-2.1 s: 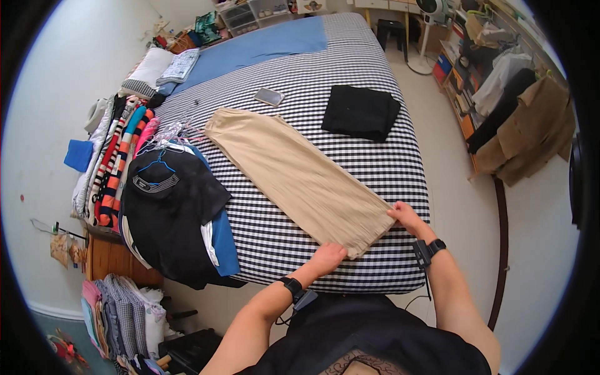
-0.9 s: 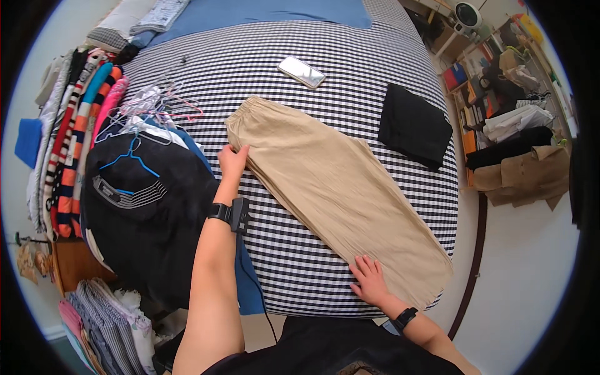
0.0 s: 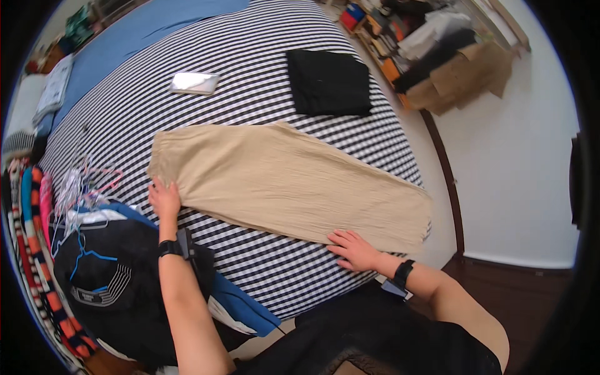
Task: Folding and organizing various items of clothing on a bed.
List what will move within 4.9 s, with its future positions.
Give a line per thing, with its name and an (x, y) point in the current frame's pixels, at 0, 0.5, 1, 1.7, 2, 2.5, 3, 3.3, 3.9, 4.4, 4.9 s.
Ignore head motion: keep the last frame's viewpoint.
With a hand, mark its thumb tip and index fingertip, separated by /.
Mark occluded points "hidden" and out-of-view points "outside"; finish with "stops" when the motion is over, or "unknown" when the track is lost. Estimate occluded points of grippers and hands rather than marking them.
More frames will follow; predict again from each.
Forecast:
beige trousers: (286, 184) (312, 191) (319, 194) (299, 190) (268, 192) (248, 180) (251, 182) (254, 181) (262, 183) (262, 183) (279, 187)
left hand: (168, 185)/(149, 179) (283, 222)/(278, 200) (315, 236)/(311, 212) (272, 222)/(252, 206) (269, 225)/(252, 209) (210, 215)/(223, 207) (222, 216)/(207, 203) (223, 218)/(215, 192) (226, 213)/(210, 204) (330, 245)/(325, 249) (333, 250)/(329, 250)
right hand: (340, 261)/(330, 247) (411, 228)/(419, 224) (415, 229)/(413, 226) (453, 220)/(449, 204) (385, 202)/(376, 185) (298, 173)/(295, 159) (326, 166)/(330, 159) (342, 169)/(341, 163) (354, 167)/(356, 166) (347, 166)/(350, 165) (350, 165)/(349, 167)

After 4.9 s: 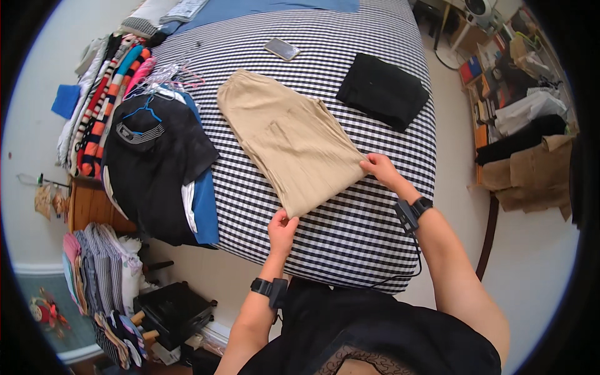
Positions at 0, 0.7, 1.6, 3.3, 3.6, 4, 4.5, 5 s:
beige trousers: (288, 140) (311, 190) (306, 186) (308, 193) (310, 194) (308, 193) (307, 192) (312, 193)
left hand: (297, 219)/(294, 217) (304, 284)/(303, 282) (279, 194)/(278, 193) (303, 269)/(301, 258) (303, 270)/(302, 261) (301, 269)/(301, 260) (300, 268)/(300, 260) (305, 273)/(304, 265)
right hand: (361, 164)/(362, 168) (382, 241)/(385, 235) (346, 162)/(347, 160) (373, 249)/(376, 241) (369, 252)/(371, 246) (364, 255)/(364, 247) (361, 248)/(365, 241) (375, 251)/(377, 249)

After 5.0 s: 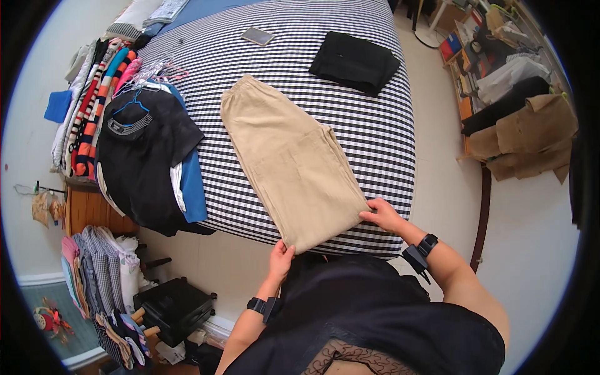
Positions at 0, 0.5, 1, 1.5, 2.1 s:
beige trousers: (293, 163) (292, 163) (293, 161) (271, 149) (263, 126)
left hand: (293, 245)/(293, 238) (298, 249)/(293, 239) (304, 256)/(304, 238) (260, 236)/(266, 222) (219, 116)/(216, 115)
right hand: (361, 215)/(363, 214) (364, 215)/(368, 210) (373, 225)/(362, 212) (358, 179)/(348, 169) (258, 96)/(256, 77)

